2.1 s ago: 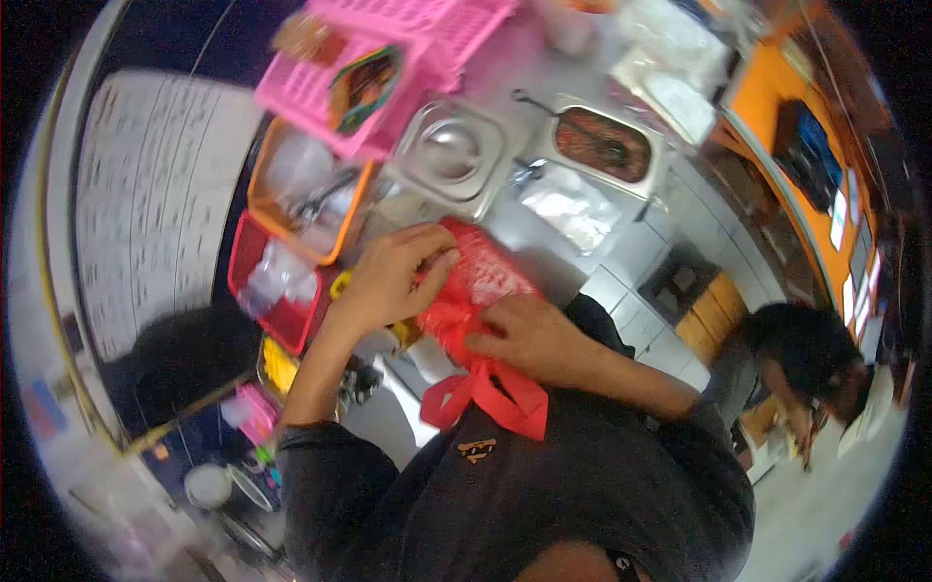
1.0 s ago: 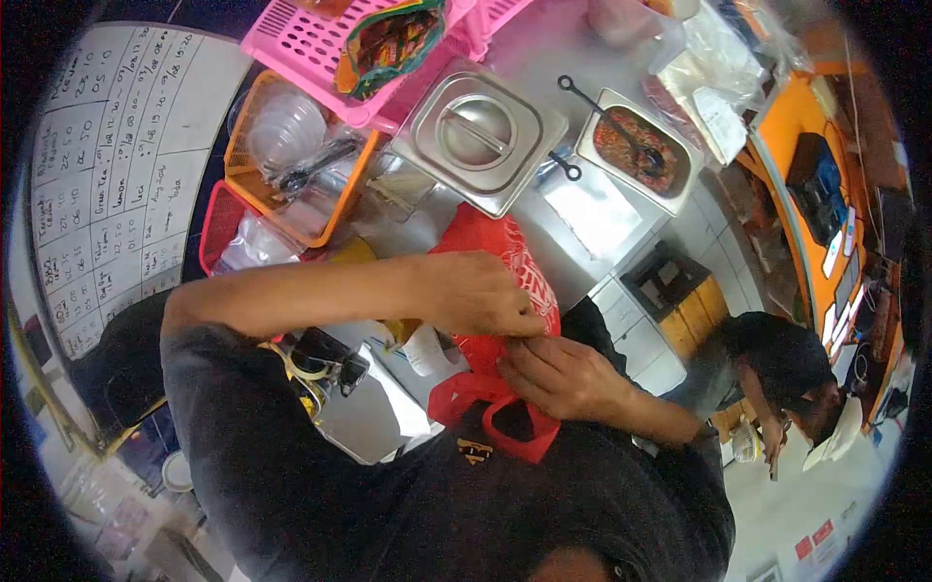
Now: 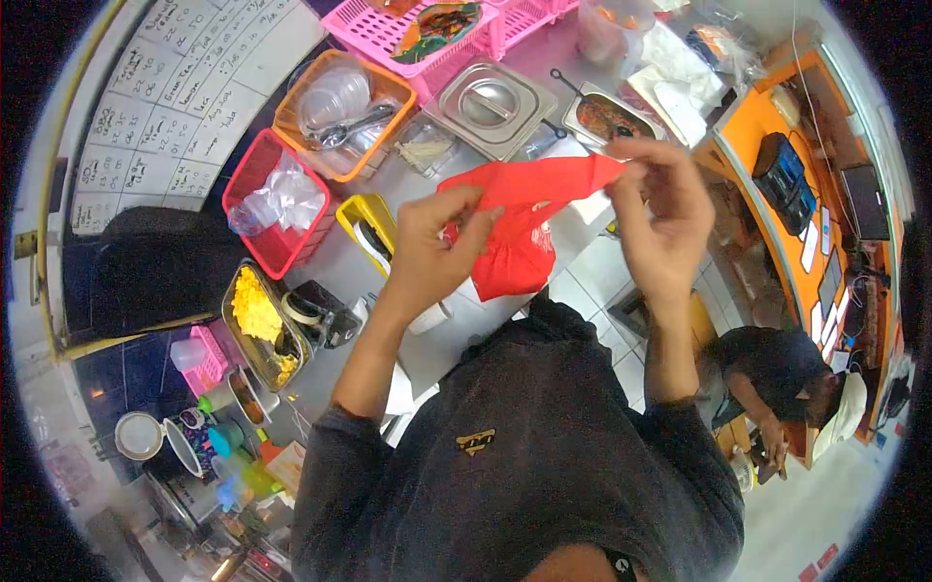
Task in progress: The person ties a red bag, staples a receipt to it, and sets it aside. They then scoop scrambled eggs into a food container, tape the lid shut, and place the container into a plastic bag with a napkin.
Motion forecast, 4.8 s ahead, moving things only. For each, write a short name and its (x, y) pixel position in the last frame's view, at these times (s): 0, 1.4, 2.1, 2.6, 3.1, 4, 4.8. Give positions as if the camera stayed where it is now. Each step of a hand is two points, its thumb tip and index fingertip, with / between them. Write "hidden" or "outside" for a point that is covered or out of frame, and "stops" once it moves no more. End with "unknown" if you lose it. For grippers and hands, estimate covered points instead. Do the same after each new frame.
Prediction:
red tote bag: (514, 237) (492, 235) (492, 235) (492, 235) (492, 235) (492, 235) (505, 212)
long white receipt: (431, 316) (397, 403) (487, 339) (477, 322) (509, 317) (501, 314) (511, 272)
left hand: (491, 225)/(485, 213) (369, 363)/(365, 370) (442, 399)/(435, 378) (444, 346)/(443, 336) (504, 313)/(495, 311) (478, 330)/(481, 315) (473, 282)/(473, 267)
right hand: (610, 167)/(621, 143) (555, 328)/(577, 298) (454, 333)/(456, 322) (523, 361)/(526, 351) (544, 317)/(557, 290) (532, 305)/(534, 290) (577, 234)/(563, 223)

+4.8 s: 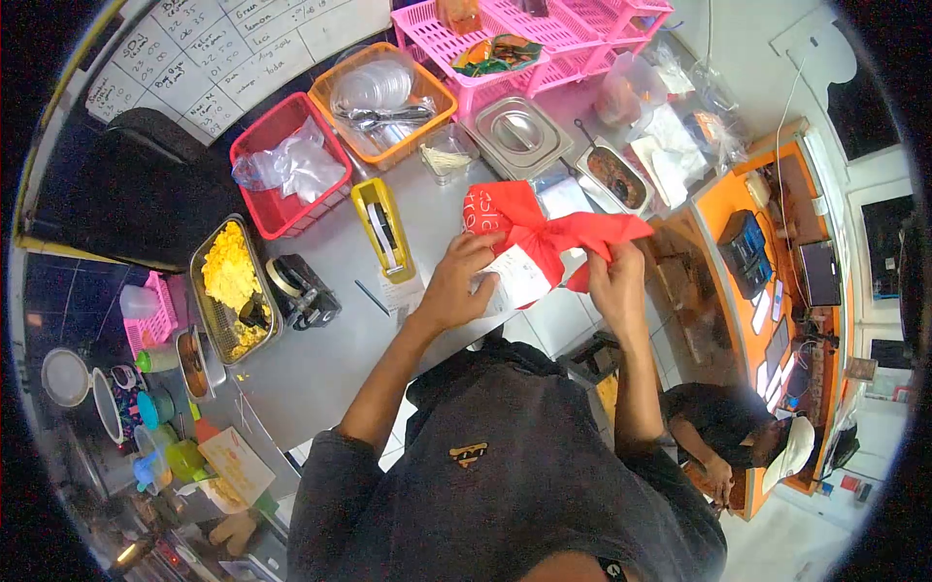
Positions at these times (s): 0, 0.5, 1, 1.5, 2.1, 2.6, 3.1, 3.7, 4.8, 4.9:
red tote bag: (517, 226) (524, 246) (515, 254) stops
long white receipt: (513, 279) (544, 307) (520, 303) (683, 345) (719, 325) (728, 316) hidden hidden (713, 313) (705, 325)
small metal stapler: hidden hidden hidden hidden hidden hidden hidden hidden (784, 311) (777, 285)
left hand: (491, 273)/(493, 259) (521, 306)/(523, 289) (502, 302)/(505, 289) (661, 339)/(664, 329) (680, 308)/(682, 296) (729, 311)/(725, 315) (673, 278)/(665, 281) (675, 283)/(667, 284) (712, 307)/(705, 304) (705, 324)/(698, 317)
right hand: (597, 241)/(586, 231) (611, 201)/(598, 186) (625, 328)/(635, 305) (705, 344)/(705, 341) (746, 342)/(742, 342) (755, 325)/(753, 323) (773, 420)/(771, 427) (773, 421)/(770, 424) (795, 314)/(791, 297) (782, 295)/(777, 268)

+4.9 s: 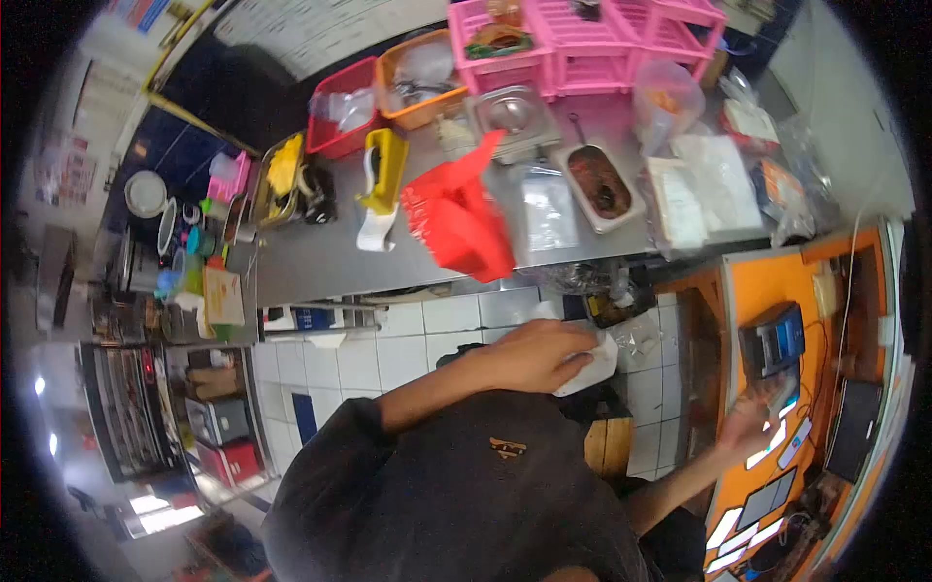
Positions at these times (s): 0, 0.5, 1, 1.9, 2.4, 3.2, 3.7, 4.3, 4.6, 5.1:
red tote bag: (459, 221) (459, 221) (487, 228) (490, 224) (498, 242) (501, 245) (503, 248) (476, 266) (478, 274) (512, 259)
long white receipt: (590, 364) (379, 270) (399, 211) (411, 204) (435, 210) (426, 233) (419, 234) (402, 227) (405, 226) (410, 225)
small metal stapler: (772, 396) (487, 274) (467, 213) (430, 206) (457, 217) (464, 225) (471, 224) (459, 222) (462, 225) (468, 216)
left hand: (586, 360)/(587, 349) (374, 252)/(379, 246) (405, 195)/(421, 181) (421, 184)/(429, 176) (440, 186)/(448, 181) (441, 211)/(446, 207) (440, 208)/(452, 198) (448, 208)/(468, 199) (452, 210)/(467, 207) (446, 208)/(453, 205)
right hand: (769, 413)/(784, 373) (461, 278)/(469, 276) (452, 201)/(464, 198) (418, 196)/(436, 203) (454, 208)/(467, 202) (445, 217)/(460, 218) (454, 222)/(470, 222) (445, 219)/(459, 219) (451, 220)/(468, 222) (462, 218)/(473, 209)

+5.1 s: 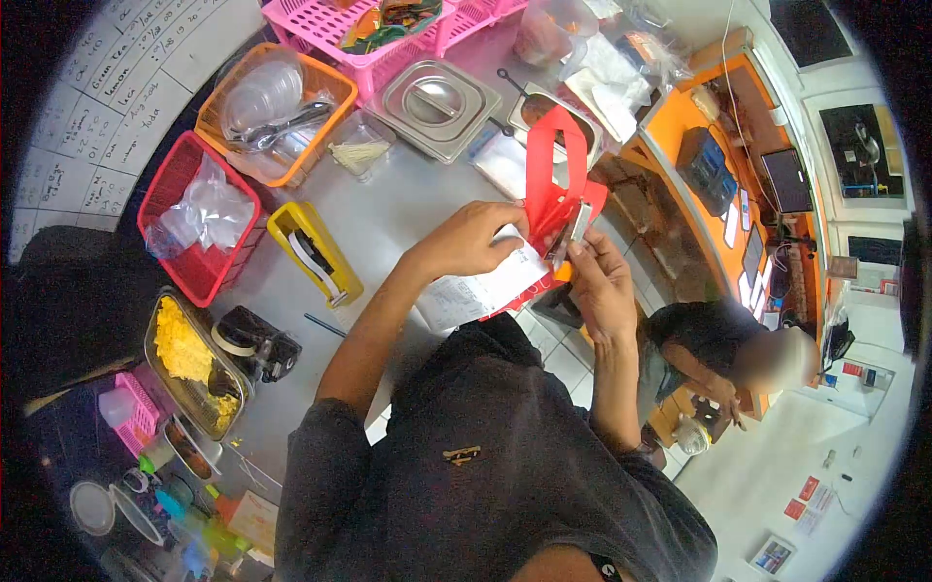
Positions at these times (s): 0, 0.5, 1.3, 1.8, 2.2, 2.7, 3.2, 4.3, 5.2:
red tote bag: (536, 240) (535, 240) (526, 229) (525, 226) (523, 226) (523, 225) (526, 227) (533, 236) (504, 250)
small metal stapler: (572, 236) (563, 241) (561, 244) (558, 247) (556, 239) (553, 234) (552, 236) (595, 232) hidden
left hand: (518, 242)/(520, 233) (518, 244)/(518, 233) (518, 241)/(517, 233) (518, 239)/(516, 231) (518, 239)/(516, 232) (522, 238)/(519, 231) (523, 255)/(518, 234) (513, 272)/(524, 218) (457, 249)/(458, 223)
right hand: (574, 241)/(566, 226) (562, 247)/(578, 228) (563, 253)/(578, 233) (561, 253)/(572, 233) (558, 242)/(564, 222) (554, 240)/(561, 221) (552, 240)/(562, 221) (600, 230)/(606, 216) (539, 224)/(545, 207)

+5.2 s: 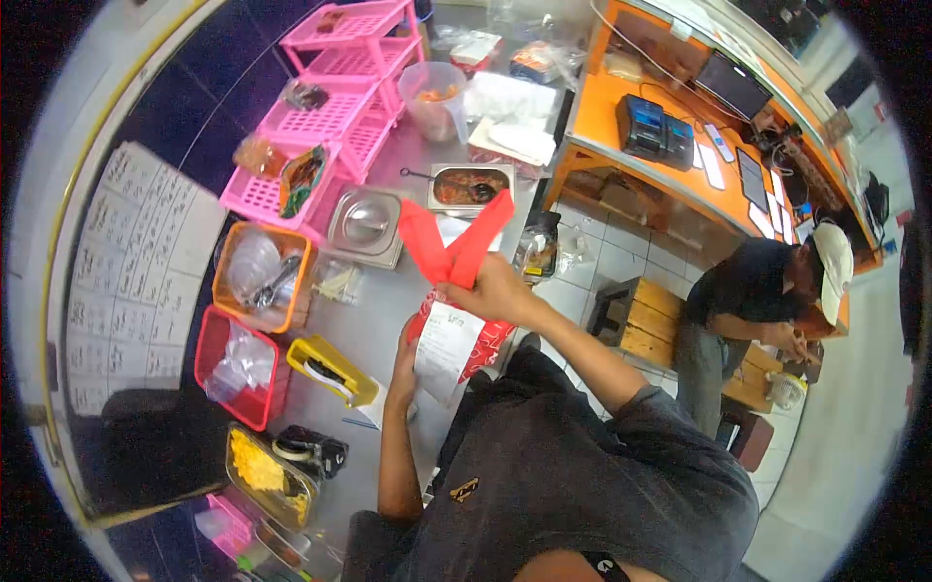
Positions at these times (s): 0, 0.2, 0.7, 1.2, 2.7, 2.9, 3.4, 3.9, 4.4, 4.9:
red tote bag: (463, 317) (473, 304) (597, 126) (602, 86) (582, 116) stops
long white receipt: (446, 349) (469, 338) (651, 130) (632, 85) (574, 183) stops
white paper order slip: (374, 406) (374, 406) (374, 406) (374, 406) (382, 413) (381, 415) (381, 416) (381, 416) (381, 429) (404, 404)
takeout box of noodles and chicken: outside outside outside outside outside outside outside outside (371, 562) (364, 552)
left hand: (418, 333)/(419, 311) (421, 329)/(424, 309) (573, 178)/(559, 170) (606, 106)/(594, 104) outside outside outside outside (385, 580)/(387, 575) (375, 559)/(373, 547)
right hand: (442, 293)/(450, 275) (472, 270)/(477, 266) (610, 78)/(610, 77) (617, 62)/(620, 55) (400, 415)/(398, 398) (396, 419)/(395, 401) (432, 388)/(431, 370) (390, 445)/(381, 430) (395, 469)/(390, 452) (416, 420)/(423, 402)

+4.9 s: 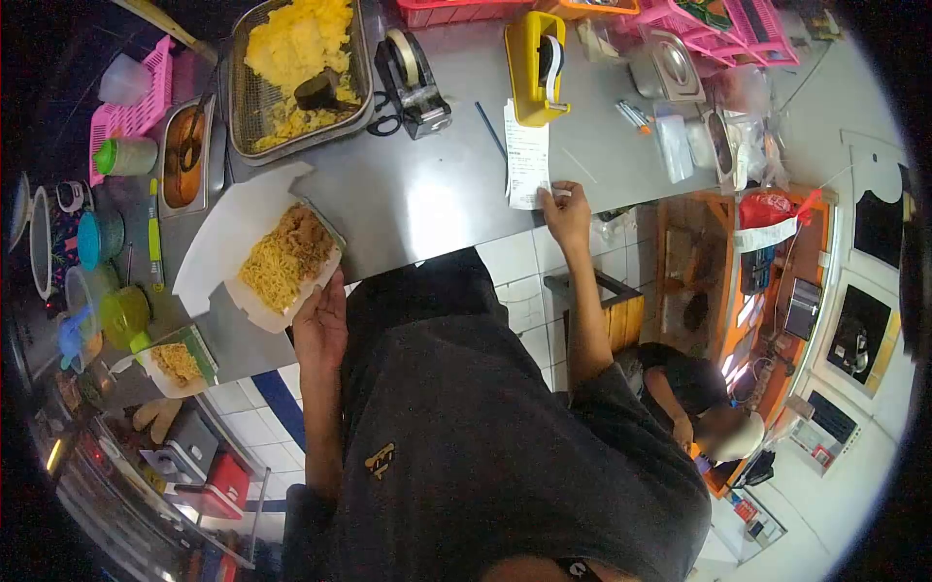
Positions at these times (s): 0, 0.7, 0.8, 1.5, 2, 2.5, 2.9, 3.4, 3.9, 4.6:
black serving scoop: (316, 95) (316, 95) (315, 94) (307, 54) (309, 90) (293, 62) (296, 128) (293, 124) (315, 112) (322, 221)
left hand: (314, 280)/(316, 262) (303, 215)/(342, 203) (309, 202)/(346, 194) (295, 132)/(317, 128) (297, 135)/(315, 131) (296, 132)/(314, 126) (301, 137)/(317, 133) (300, 133)/(318, 128) (322, 162)/(333, 161) (278, 322)/(269, 324)
right hand: (541, 187)/(558, 183) (388, 108)/(395, 90) (336, 98)/(335, 75) (320, 53)/(298, 32) (317, 88)/(301, 67) (310, 56)/(284, 39) (295, 121)/(290, 105) (285, 114)/(294, 123) (306, 103)/(311, 113) (338, 227)/(295, 210)

